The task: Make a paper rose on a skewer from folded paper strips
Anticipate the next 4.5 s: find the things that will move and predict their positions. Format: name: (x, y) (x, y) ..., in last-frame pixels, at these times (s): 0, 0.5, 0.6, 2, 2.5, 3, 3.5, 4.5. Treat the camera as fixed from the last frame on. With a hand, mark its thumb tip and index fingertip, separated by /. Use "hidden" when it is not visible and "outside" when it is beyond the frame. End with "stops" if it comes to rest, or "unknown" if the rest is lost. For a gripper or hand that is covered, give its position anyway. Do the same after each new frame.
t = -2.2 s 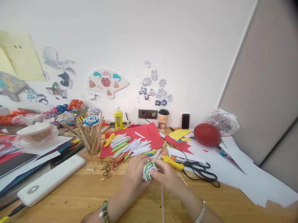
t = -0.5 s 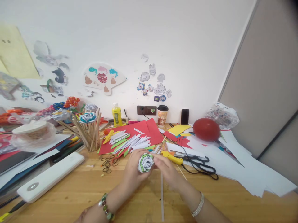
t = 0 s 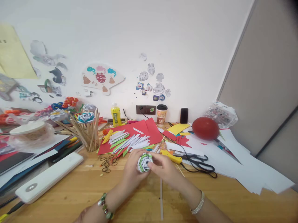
left hand: (147, 165)/(148, 154) (148, 165)/(148, 155) (148, 165)/(149, 155) (148, 167)/(149, 156) (150, 168)/(150, 157) (149, 169)/(149, 155) (154, 176)/(152, 160) unknown
right hand: (147, 164)/(142, 159) (146, 169)/(143, 155) (146, 168)/(142, 157) (148, 168)/(142, 160) (149, 174)/(145, 165) (148, 175)/(142, 165) (152, 181)/(145, 165) (151, 169)/(145, 162)

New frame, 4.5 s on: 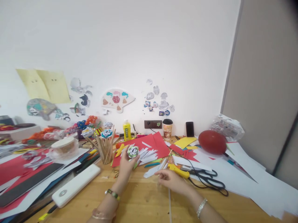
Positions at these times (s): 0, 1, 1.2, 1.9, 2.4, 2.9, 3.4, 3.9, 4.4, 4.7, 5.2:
green and white paper rose: hidden (153, 168) (154, 169) (154, 169) (154, 168) (155, 173) (155, 174) (155, 175) (155, 175) (157, 172) (158, 175)
right hand: (160, 182)/(155, 175) (158, 170)/(158, 166) (158, 170)/(159, 167) (160, 167)/(162, 172) (161, 167)/(163, 176) (161, 166)/(163, 174) (162, 172)/(165, 178) (163, 172)/(167, 178) (162, 172)/(164, 178) (163, 170)/(166, 177) (163, 170)/(166, 178)

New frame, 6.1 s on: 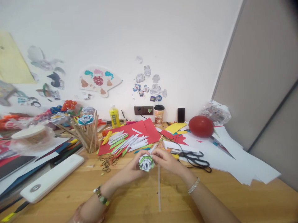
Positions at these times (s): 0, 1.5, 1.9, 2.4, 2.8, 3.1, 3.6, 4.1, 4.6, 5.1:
left hand: (146, 175)/(149, 156) (146, 172)/(148, 155) (145, 172)/(147, 155) (144, 172)/(149, 156) (144, 174)/(149, 161) (144, 172)/(146, 164) (143, 171)/(147, 163) (144, 172)/(148, 164) (142, 172)/(146, 163) (146, 169)/(148, 159)
right hand: (151, 157)/(153, 161) (148, 165)/(151, 159) (149, 164)/(150, 161) (150, 164)/(149, 164) (148, 165)/(150, 165) (151, 163)/(152, 166) (148, 163)/(149, 165) (150, 165)/(151, 167) (149, 166)/(149, 167) (149, 163)/(148, 165)

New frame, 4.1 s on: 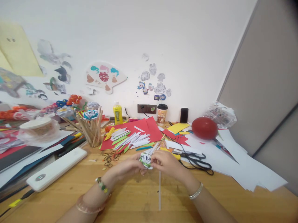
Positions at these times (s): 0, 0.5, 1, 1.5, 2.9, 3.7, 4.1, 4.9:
green and white paper rose: (145, 160) (145, 159) (145, 156) (146, 154) (149, 158) (150, 161) (151, 163) (143, 153)
left hand: (146, 170)/(150, 162) (144, 169)/(148, 161) (148, 168)/(150, 158) (153, 162)/(150, 151) (149, 165)/(151, 153) (151, 168)/(156, 152) (152, 172)/(159, 156) (148, 158)/(144, 147)
right hand: (152, 164)/(152, 165) (151, 164)/(151, 165) (151, 161)/(150, 163) (150, 159)/(150, 162) (149, 159)/(150, 153) (153, 156)/(153, 158) (154, 157)/(152, 160) (149, 156)/(144, 150)

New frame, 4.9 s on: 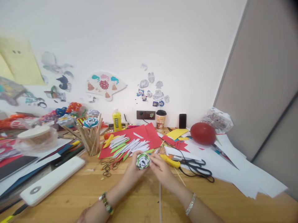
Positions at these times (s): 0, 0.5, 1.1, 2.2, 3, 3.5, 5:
green and white paper rose: (142, 161) (148, 163) (140, 156) (145, 161) (128, 153) (137, 161) (134, 162)
left hand: (148, 166)/(143, 155) (150, 172)/(150, 155) (140, 160)/(140, 148) (145, 166)/(147, 154) (132, 146)/(132, 147) (139, 165)/(138, 153) (56, 99)/(60, 103)
right hand: (149, 163)/(144, 157) (153, 159)/(148, 154) (164, 158)/(160, 152) (152, 164)/(147, 159) (155, 165)/(149, 165) (152, 168)/(148, 171) (152, 167)/(149, 170)

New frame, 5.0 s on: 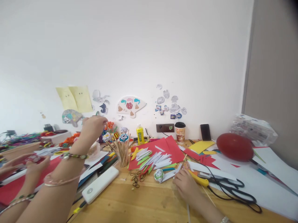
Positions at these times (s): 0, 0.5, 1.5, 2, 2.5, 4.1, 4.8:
green and white paper rose: (159, 175) (159, 175) (159, 175) (160, 171) (157, 161) (157, 159) (156, 159)
wooden skewer: (112, 138) (147, 123) (184, 216) (183, 212) (183, 209) (192, 179) (197, 181)
left hand: (105, 122)/(107, 124) (126, 132)/(126, 132) (189, 189)/(190, 173) (164, 173)/(162, 167) (155, 154)/(159, 158) (157, 158)/(158, 154) (157, 159)/(156, 153)
right hand: (177, 181)/(174, 185) (178, 169)/(175, 161) (189, 167)/(187, 166) unknown

